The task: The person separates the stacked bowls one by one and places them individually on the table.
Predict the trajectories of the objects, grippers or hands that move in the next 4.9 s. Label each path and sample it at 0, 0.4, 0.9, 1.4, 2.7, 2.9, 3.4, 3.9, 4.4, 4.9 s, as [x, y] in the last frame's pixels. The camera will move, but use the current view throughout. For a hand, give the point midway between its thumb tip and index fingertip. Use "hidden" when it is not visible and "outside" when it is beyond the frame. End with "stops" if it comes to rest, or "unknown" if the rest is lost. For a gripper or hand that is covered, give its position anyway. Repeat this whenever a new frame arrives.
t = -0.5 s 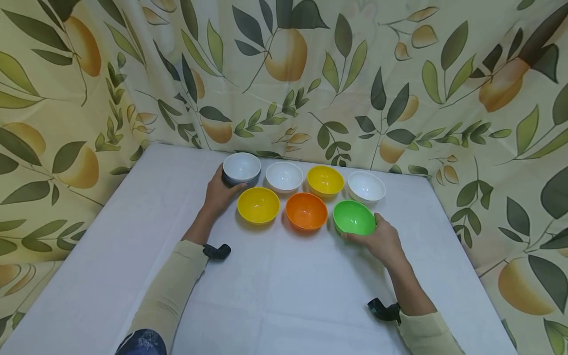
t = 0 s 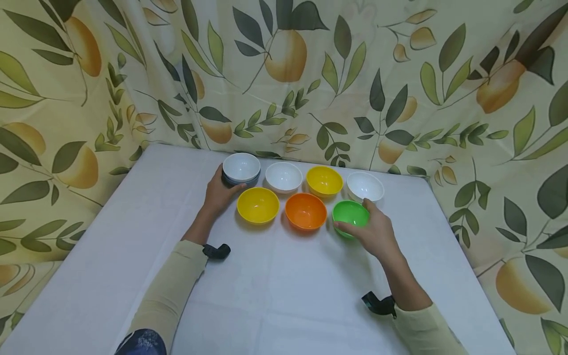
white plastic bowl: [241, 168] [241, 168] [241, 168] [241, 168] [239, 167] [239, 167] [243, 163] [249, 157] [275, 161] [307, 172]
right hand: [359, 209] [330, 196] [291, 181] [264, 168] [254, 175] [254, 172] [258, 167] [261, 164] [285, 168] [320, 176]

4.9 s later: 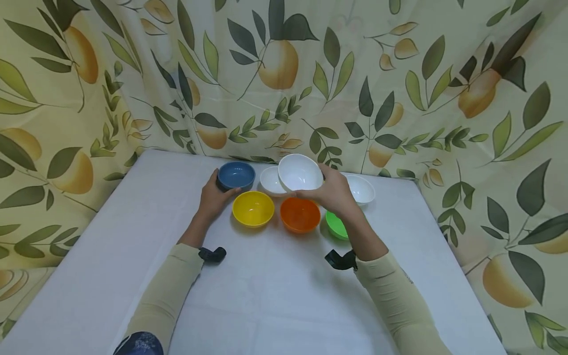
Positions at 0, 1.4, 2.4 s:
white plastic bowl: [300, 175] [369, 212] [390, 226]
right hand: [313, 179] [377, 217] [401, 234]

